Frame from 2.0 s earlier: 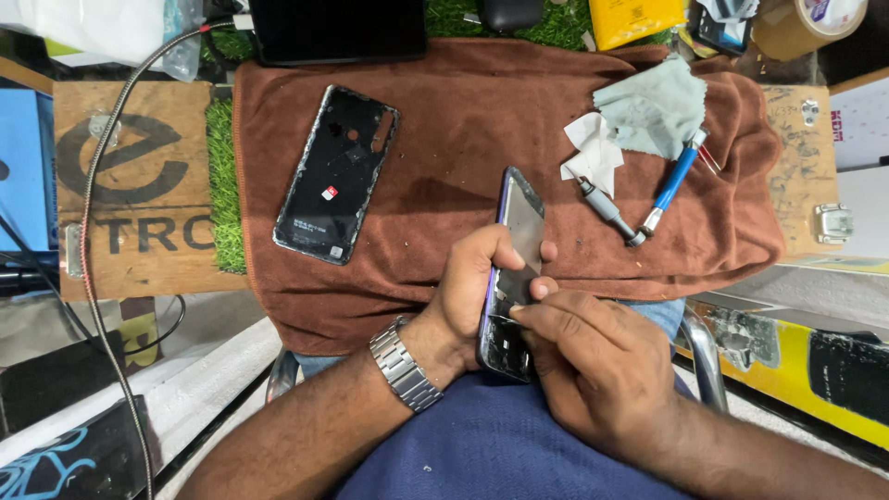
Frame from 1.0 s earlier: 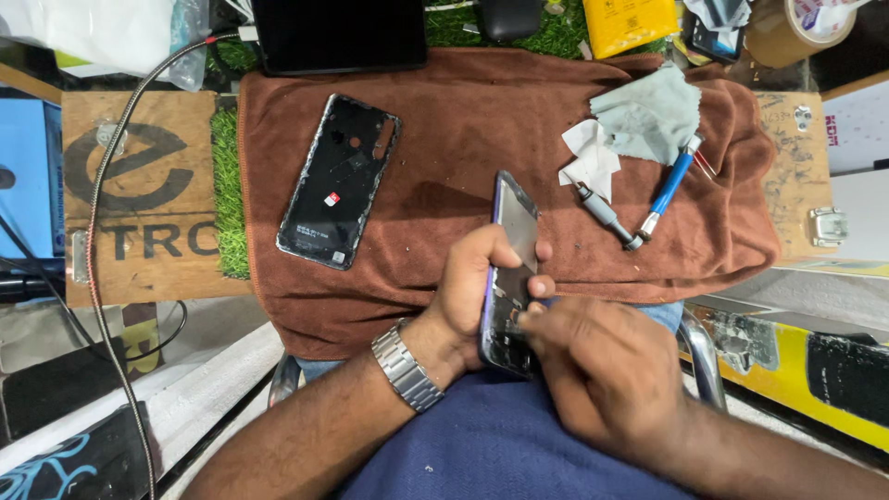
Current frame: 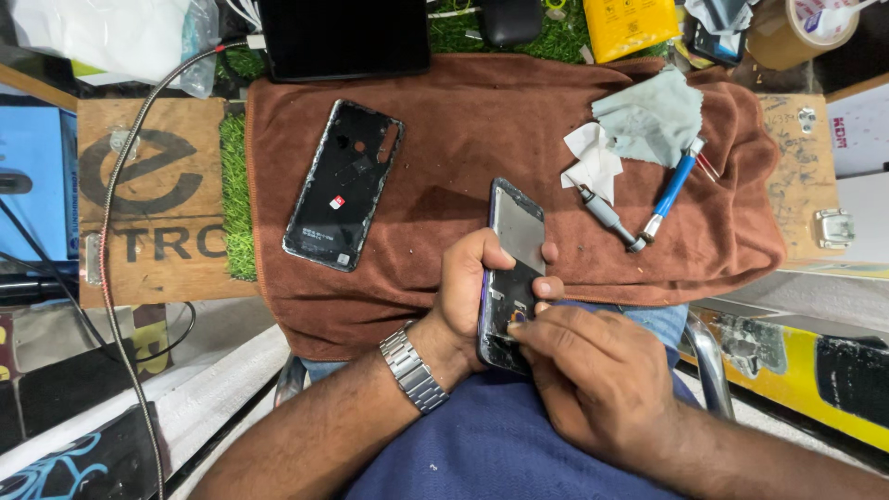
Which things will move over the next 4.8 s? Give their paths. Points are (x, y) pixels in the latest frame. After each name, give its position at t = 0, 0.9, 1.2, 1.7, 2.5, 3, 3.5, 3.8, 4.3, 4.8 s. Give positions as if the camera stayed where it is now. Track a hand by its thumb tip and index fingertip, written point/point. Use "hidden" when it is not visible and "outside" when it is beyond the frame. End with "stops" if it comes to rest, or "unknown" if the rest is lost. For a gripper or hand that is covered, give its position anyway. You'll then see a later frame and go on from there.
purple phone without back cover: (511, 278) (516, 278) (514, 280) (515, 280) (515, 280) (533, 273) (524, 271) (519, 270) (520, 273) (517, 279)
black-handled metal scraping tool: (503, 337) (502, 340) (497, 348) (498, 344) (503, 343) (520, 321) (515, 320) (508, 331) (513, 323) (518, 348)
left hand: (505, 252)/(547, 252) (514, 255)/(560, 257) (504, 256)/(555, 255) (508, 254)/(557, 259) (517, 256)/(550, 261) (524, 246)/(574, 251) (515, 252)/(568, 252) (508, 249)/(563, 249) (518, 253)/(562, 250) (525, 260)/(537, 243)
right hand: (530, 351)/(521, 328) (527, 348)/(523, 329) (526, 364)/(513, 338) (524, 357)/(516, 337) (533, 360)/(522, 336) (546, 331)/(543, 309) (537, 335)/(534, 313) (530, 343)/(529, 327) (537, 334)/(535, 316) (552, 368)/(537, 336)

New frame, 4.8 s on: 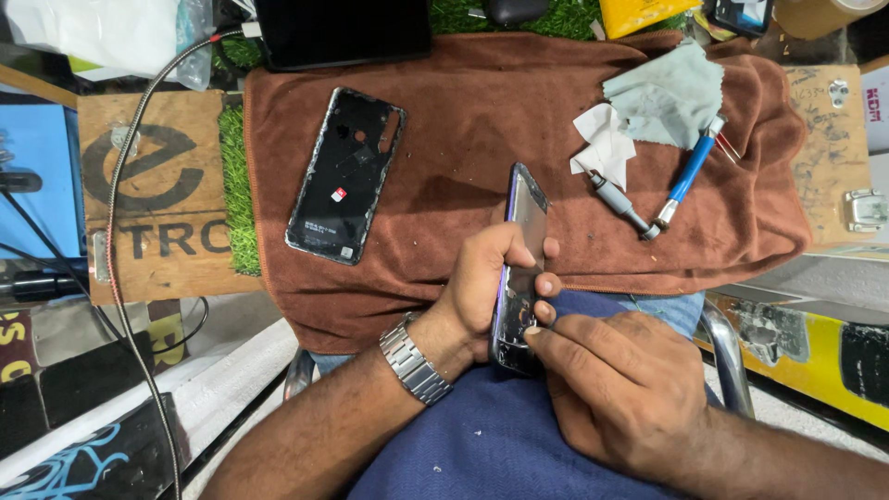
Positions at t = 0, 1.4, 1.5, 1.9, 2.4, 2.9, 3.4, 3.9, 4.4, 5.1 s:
purple phone without back cover: (518, 272) (526, 248) (545, 269) (590, 210) (615, 258) (597, 265) (583, 280) (585, 283) (582, 291) (580, 293)
black-handled metal scraping tool: (517, 344) (655, 260) (692, 252) (703, 282) (752, 241) (622, 207) hidden hidden hidden hidden
left hand: (526, 253)/(539, 235) (490, 181)/(595, 196) (507, 190)/(609, 218) (453, 210)/(541, 128) (582, 325)/(590, 193) (594, 327)/(589, 208) (582, 336)/(595, 212) (573, 340)/(597, 220) (576, 350)/(596, 229) (570, 349)/(604, 234)
right hand: (553, 365)/(536, 332) (620, 268)/(617, 222) (640, 254)/(674, 180) (687, 218)/(676, 212) (727, 251)/(737, 213) (616, 253)/(586, 203) (599, 270)/(567, 225) (617, 266)/(590, 213) (600, 278)/(574, 237) (608, 272)/(582, 227)

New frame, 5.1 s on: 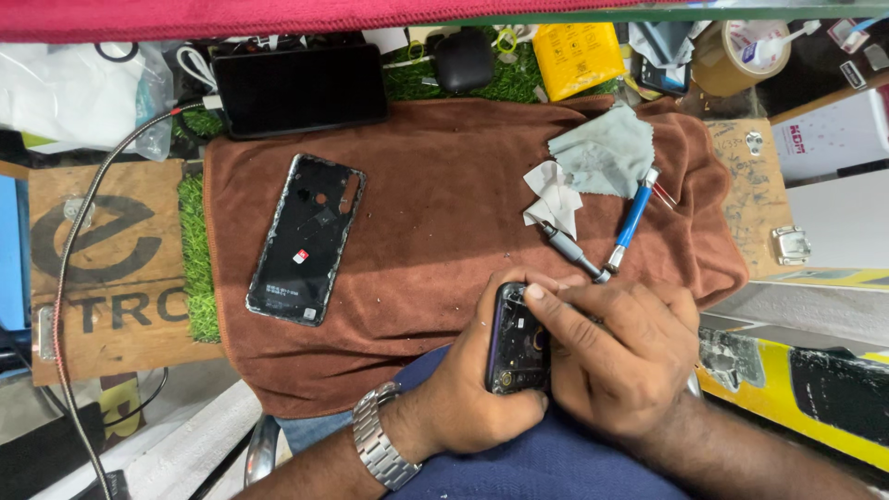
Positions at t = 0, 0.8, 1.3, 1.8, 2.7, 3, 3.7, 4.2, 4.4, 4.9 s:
right hand: (561, 322)/(533, 285) (565, 331)/(545, 302) (567, 323)/(550, 293) (566, 330)/(545, 304) (558, 342)/(537, 307) (550, 363)/(526, 329) (552, 355)/(530, 328) (548, 373)/(527, 343) (546, 363)/(525, 324) (550, 368)/(528, 334)

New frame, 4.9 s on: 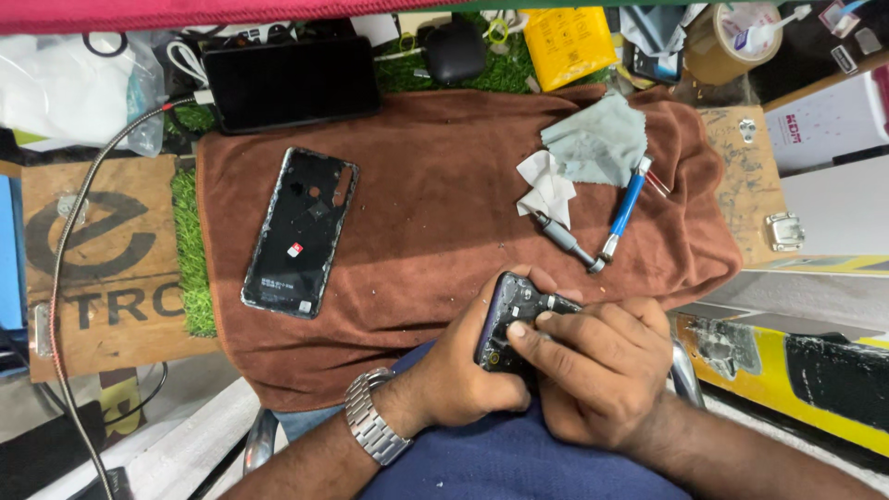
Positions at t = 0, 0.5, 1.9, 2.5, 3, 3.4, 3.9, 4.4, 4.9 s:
purple phone without back cover: (531, 344) (532, 345) (533, 355) (511, 349) (537, 392) stops
black-handled metal scraping tool: hidden hidden (586, 252) (626, 221) hidden hidden hidden hidden hidden
left hand: (523, 396)/(551, 290) (523, 391)/(550, 289) (466, 285)/(535, 287) (413, 233)/(560, 264) (459, 289)/(573, 283) (465, 302)/(579, 287) (553, 372)/(560, 265) (545, 365)/(561, 269) (537, 364)/(548, 269)
right hand: (542, 363)/(519, 328) (538, 372)/(511, 337) (524, 298)/(530, 210) (628, 227)/(613, 213) (606, 312)/(579, 267) (601, 332)/(587, 287) (560, 322)/(564, 288) (564, 330)/(566, 294) (562, 319)/(560, 287)

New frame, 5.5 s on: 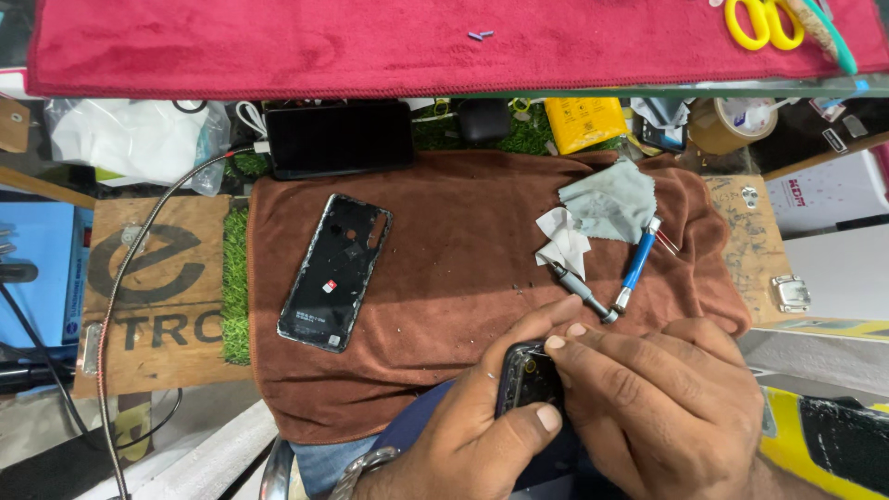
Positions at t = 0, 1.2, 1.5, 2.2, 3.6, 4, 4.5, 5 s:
purple phone without back cover: (542, 436) (531, 415) (503, 421) (500, 448) (503, 448) (504, 447) (512, 467) (517, 463)
black-handled metal scraping tool: hidden hidden (566, 325) hidden (558, 356) hidden hidden hidden
left hand: (547, 419)/(562, 313) (532, 417)/(559, 309) (509, 445)/(568, 343) (492, 464)/(563, 428) (503, 455)/(570, 451) (508, 450)/(559, 431) (513, 467)/(565, 456) (520, 459)/(569, 453)
right hand: (570, 370)/(565, 339) (575, 344)/(573, 322) (582, 327)/(574, 312) (570, 385)/(541, 347) (571, 372)/(556, 340) (577, 381)/(556, 332) (570, 393)/(560, 364) (577, 379)/(565, 357)

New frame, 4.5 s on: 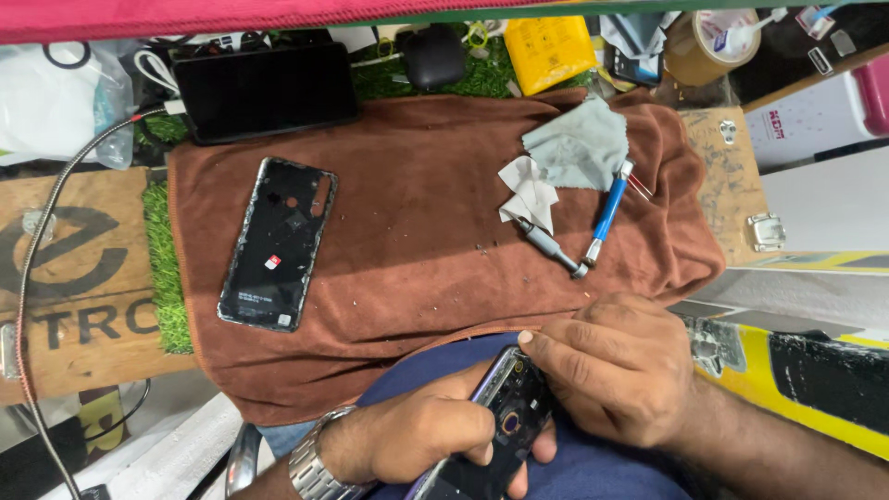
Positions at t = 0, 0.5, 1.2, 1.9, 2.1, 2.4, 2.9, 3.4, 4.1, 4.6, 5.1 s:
purple phone without back cover: (486, 443) (492, 438) (488, 439) (484, 434) (481, 432) (484, 440) (478, 425) (477, 434) (471, 426) (484, 420) (500, 432)
black-handled metal scraping tool: hidden hidden hidden hidden hidden hidden hidden hidden (606, 303) (589, 284) (632, 224)
left hand: (487, 444)/(540, 427) (494, 435)/(545, 423) (502, 429)/(538, 421) (495, 429)/(542, 428) (491, 432)/(537, 428) (497, 436)/(544, 426) (493, 421)/(538, 389) (496, 428)/(545, 394) (470, 431)/(552, 367) (474, 429)/(559, 344) (506, 486)/(561, 305)
right hand: (544, 363)/(532, 335) (551, 348)/(537, 327) (569, 363)/(537, 324) (555, 347)/(531, 320) (559, 353)/(535, 320) (561, 361)/(536, 334) (543, 342)/(530, 313) (550, 351)/(517, 328) (570, 296)/(581, 298) (547, 305)/(523, 291) (603, 248)/(605, 159)

